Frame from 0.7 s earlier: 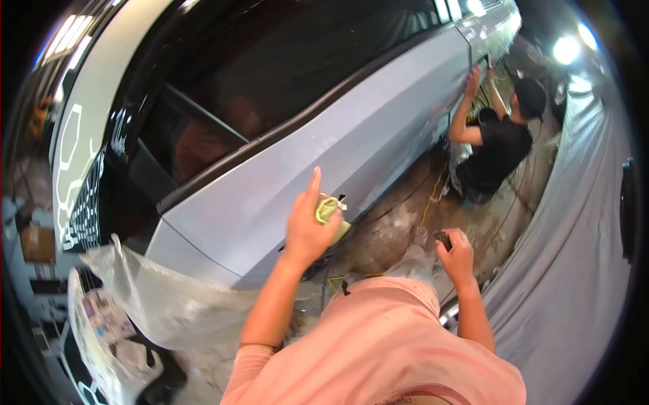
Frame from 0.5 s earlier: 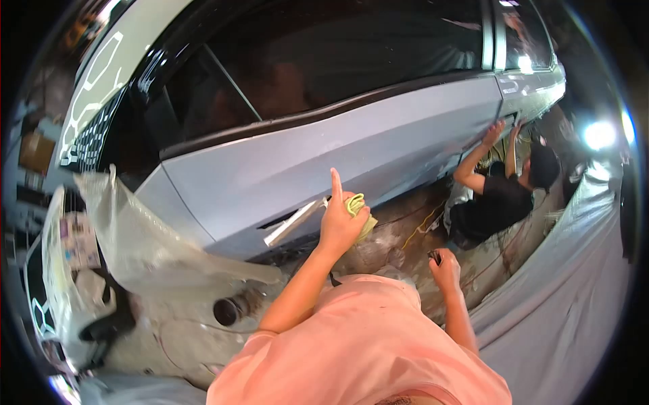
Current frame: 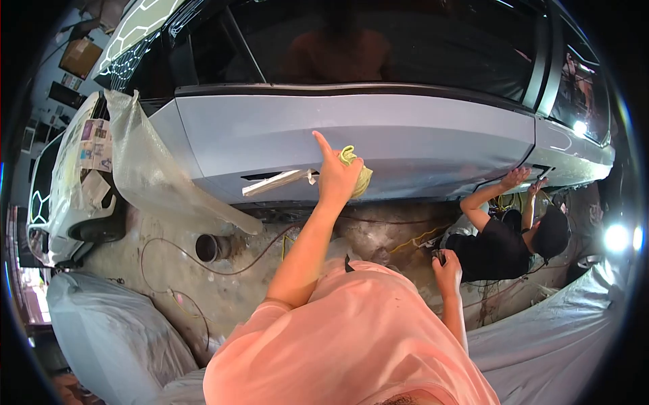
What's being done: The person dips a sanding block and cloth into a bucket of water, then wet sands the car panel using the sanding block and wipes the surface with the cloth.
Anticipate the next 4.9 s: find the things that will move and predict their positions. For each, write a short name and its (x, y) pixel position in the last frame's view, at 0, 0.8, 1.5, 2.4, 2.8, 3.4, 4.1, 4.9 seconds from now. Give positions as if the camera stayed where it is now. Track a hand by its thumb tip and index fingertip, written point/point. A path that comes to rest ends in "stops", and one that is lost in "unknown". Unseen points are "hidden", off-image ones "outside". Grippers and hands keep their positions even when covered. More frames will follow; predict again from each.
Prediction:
yellow-green cloth: (356, 168) (370, 163) (366, 163) (370, 165) (374, 164) (322, 169) (284, 128) (303, 124)
dark sanding block: (439, 257) (449, 257) (449, 257) (448, 257) (448, 259) (396, 216) (330, 147) (331, 143)
left hand: (358, 160)/(311, 135) (370, 155)/(319, 132) (364, 153)/(313, 132) (371, 154)/(319, 134) (372, 155)/(322, 130) (319, 176)/(325, 131) (273, 141)/(292, 135) (304, 118)/(316, 122)
right hand: (436, 260)/(441, 253) (445, 258)/(449, 252) (445, 259)/(449, 254) (444, 260)/(449, 254) (444, 261)/(449, 254) (392, 218)/(397, 208) (327, 145)/(336, 140) (329, 144)/(337, 140)

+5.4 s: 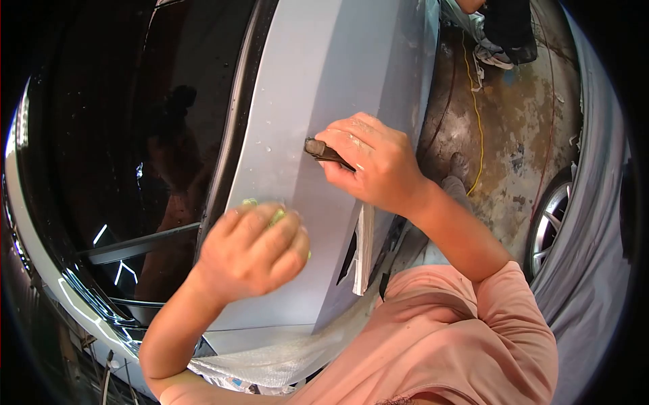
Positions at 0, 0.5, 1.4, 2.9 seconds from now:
left hand: (288, 233)/(290, 233) (288, 237)/(290, 240) (282, 226)/(290, 211) (285, 225)/(289, 213)

